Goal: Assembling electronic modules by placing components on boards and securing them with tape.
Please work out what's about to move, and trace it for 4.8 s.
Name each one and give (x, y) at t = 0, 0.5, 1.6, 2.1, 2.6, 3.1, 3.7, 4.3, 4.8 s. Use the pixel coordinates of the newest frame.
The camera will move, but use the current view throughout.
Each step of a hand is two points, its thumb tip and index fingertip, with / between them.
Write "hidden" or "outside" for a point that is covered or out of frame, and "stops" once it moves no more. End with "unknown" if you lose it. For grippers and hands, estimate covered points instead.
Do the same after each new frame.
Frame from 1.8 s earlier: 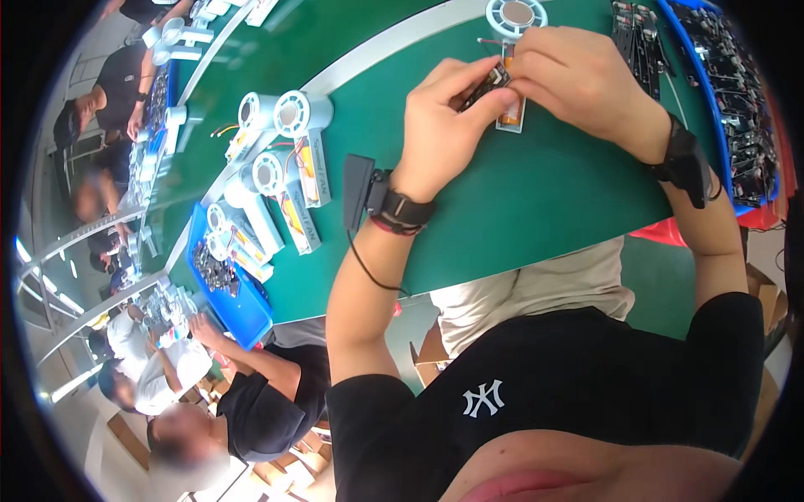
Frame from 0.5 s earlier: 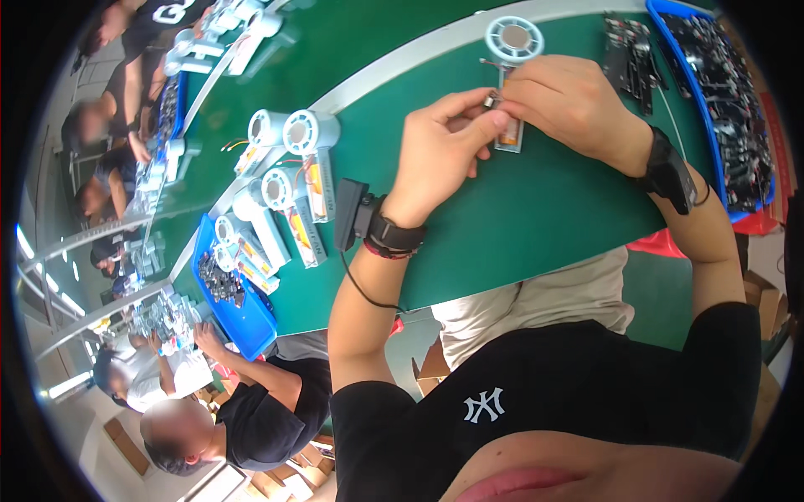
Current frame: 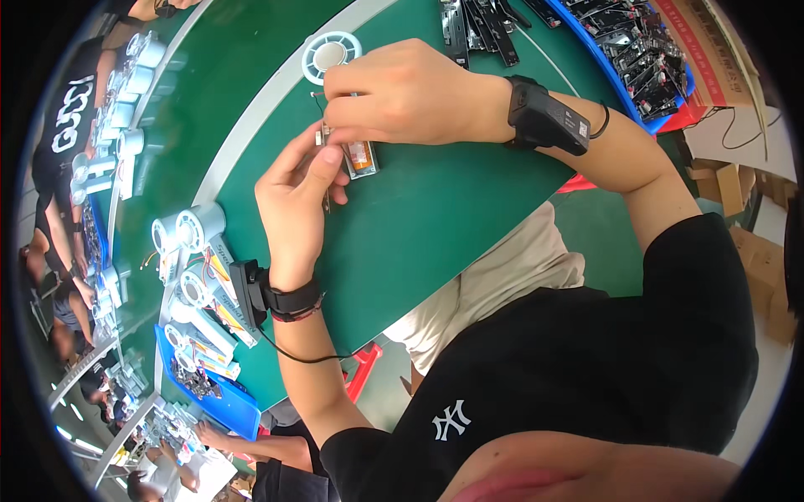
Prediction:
black circuit board: (325, 163) (333, 152) (329, 148) (327, 163) (326, 161) (321, 146) (308, 146) (312, 153) (313, 153)
left hand: (334, 145)/(329, 124) (342, 146)/(333, 123) (337, 134)/(334, 115) (328, 136)/(329, 116) (337, 153)/(339, 137) (333, 149)/(327, 129) (327, 141)/(311, 119) (338, 146)/(314, 116) (339, 145)/(315, 114)
right hand: (344, 134)/(349, 118) (348, 137)/(346, 121) (343, 120)/(345, 109) (342, 128)/(343, 118) (352, 140)/(341, 128) (350, 135)/(340, 114) (346, 116)/(336, 109) (341, 118)/(333, 112) (342, 125)/(335, 120)

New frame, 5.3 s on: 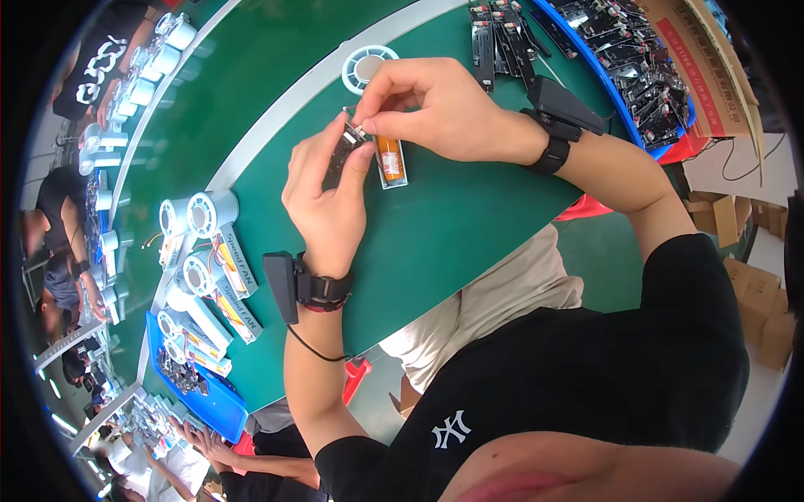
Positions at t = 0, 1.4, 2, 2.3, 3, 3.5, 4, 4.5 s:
black circuit board: (343, 153) (358, 154) (353, 145) (369, 151) (347, 153) (350, 155) (352, 161) (359, 158)
left hand: (368, 148)/(345, 117) (365, 145)/(351, 120) (377, 142)/(354, 117) (387, 148)/(371, 119) (369, 148)/(355, 120) (375, 151)/(359, 120) (366, 153)/(348, 125) (362, 149)/(356, 119)
right hand: (372, 130)/(364, 119) (366, 132)/(355, 113) (370, 98)/(367, 88) (372, 98)/(367, 90) (375, 126)/(374, 122) (374, 120)/(372, 120) (366, 129)/(369, 125) (371, 132)/(374, 119)

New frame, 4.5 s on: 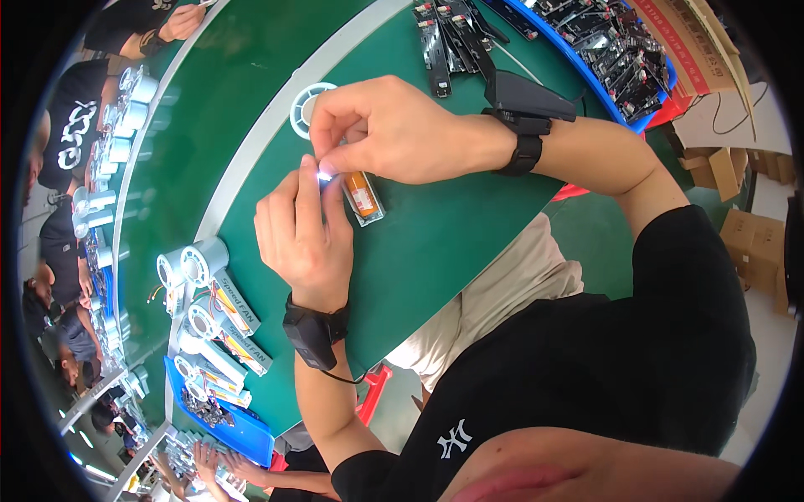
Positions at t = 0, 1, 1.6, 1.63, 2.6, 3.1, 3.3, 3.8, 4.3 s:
black circuit board: (324, 192) (377, 167) (340, 208) (338, 209) (324, 212) (327, 213) (324, 208) (346, 198) (394, 189)
left hand: (327, 181)/(311, 155) (319, 172)/(300, 148) (317, 172)/(315, 147) (318, 172)/(315, 147) (336, 169)/(326, 155) (340, 167)/(326, 155) (339, 165)/(326, 155) (316, 170)/(316, 156) (335, 156)/(322, 148)
right hand: (327, 166)/(328, 152) (326, 160)/(294, 149) (336, 159)/(334, 148) (337, 158)/(335, 147) (374, 136)/(357, 129) (358, 135)/(340, 126) (357, 144)/(341, 133) (346, 145)/(341, 130) (355, 132)/(345, 125)

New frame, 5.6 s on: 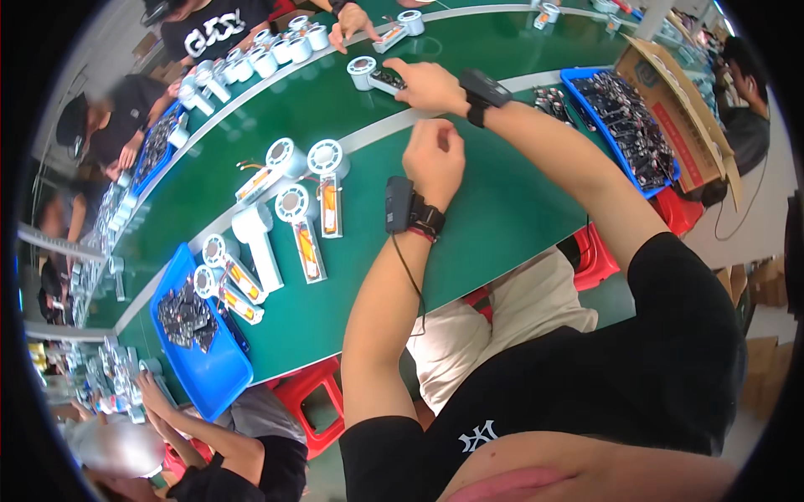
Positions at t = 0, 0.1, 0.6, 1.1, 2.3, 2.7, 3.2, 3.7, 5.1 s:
light blue handheld fan body: (378, 78) (367, 73) (284, 112) stops
black circuit board: (387, 78) (379, 71) (296, 111) stops
light blue handheld fan body: (329, 186) (329, 186) (337, 183) (432, 124) (452, 135) stops
black circuit board: hidden hidden hidden hidden (434, 119) (433, 124) (430, 122) hidden (402, 149)
light blue handheld fan body: (400, 30) (400, 30) (400, 30) (400, 30) (337, 51) (323, 62) (332, 101) (332, 184) (325, 174)
left hand: (453, 129)/(450, 127) (461, 133)/(457, 129) (468, 167)/(468, 157) (446, 153)/(447, 136) (429, 126)/(418, 110) (438, 125)/(426, 111) (438, 126)/(426, 113) (421, 137)/(410, 126) (423, 141)/(418, 134)
right hand: (405, 92)/(392, 65) (394, 77)/(382, 52) (342, 186)/(317, 160) (503, 96)/(495, 83) (337, 67)/(345, 54) (305, 63)/(318, 60) (318, 112)/(333, 110) (320, 193)/(318, 180) (442, 160)/(441, 154)

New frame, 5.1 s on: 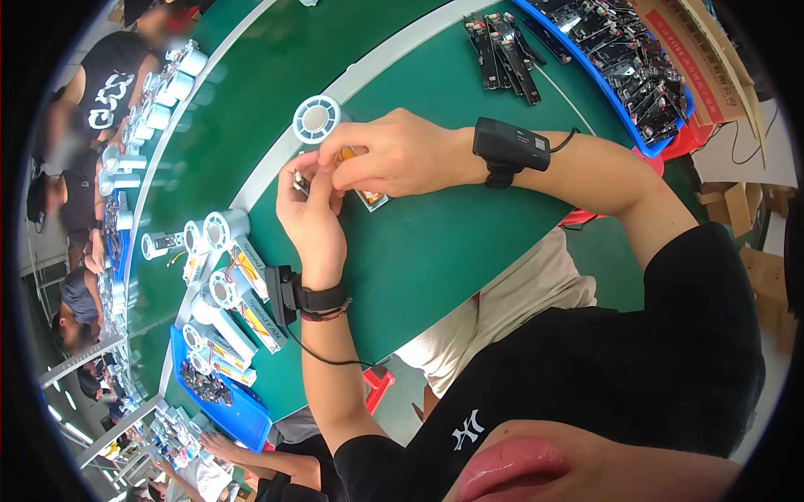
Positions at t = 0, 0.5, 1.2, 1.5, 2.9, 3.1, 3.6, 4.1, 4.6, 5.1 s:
black circuit board: (303, 186) (324, 184) (330, 173) (328, 164) (324, 166) (322, 164) (326, 162) (328, 169) (326, 171) (333, 168)
left hand: (325, 164)/(317, 155) (309, 169)/(321, 142) (328, 166)/(323, 147) (333, 164)/(321, 145) (322, 165)/(322, 149) (321, 161)/(319, 145) (327, 165)/(323, 144) (334, 166)/(327, 141) (336, 165)/(327, 139) (341, 169)/(334, 143)
right hand: (352, 184)/(345, 183) (345, 170)/(342, 161) (345, 156)/(349, 145) (348, 155)/(354, 146) (354, 156)/(344, 135) (368, 173)/(366, 159) (342, 156)/(344, 146) (341, 133)/(341, 127) (354, 150)/(351, 142) (359, 155)/(359, 145)

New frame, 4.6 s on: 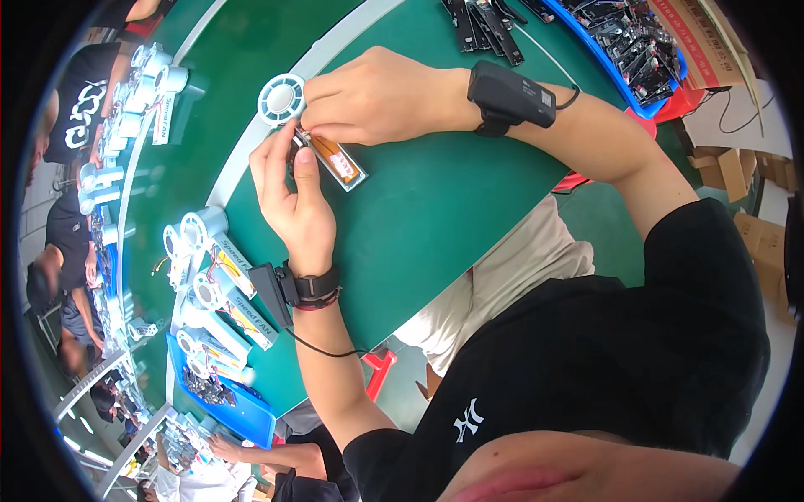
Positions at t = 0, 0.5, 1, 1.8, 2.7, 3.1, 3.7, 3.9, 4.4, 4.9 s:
black circuit board: (294, 154) (301, 150) (297, 154) (304, 142) (308, 160) (295, 148) (294, 164) (299, 160) (299, 159) (299, 166)
left hand: (304, 147)/(292, 121) (310, 150)/(299, 124) (309, 150)/(296, 124) (314, 147)/(299, 123) (312, 158)/(303, 132) (297, 152)/(293, 125) (306, 155)/(297, 128) (310, 154)/(302, 128) (310, 154)/(303, 126) (317, 162)/(309, 134)
right hand: (321, 129)/(318, 120) (327, 134)/(326, 122) (326, 130)/(330, 118) (318, 145)/(327, 137) (321, 125)/(307, 124) (320, 119)/(313, 122) (313, 124)/(313, 124) (315, 123)/(316, 123) (314, 132)/(299, 121) (323, 140)/(309, 135)

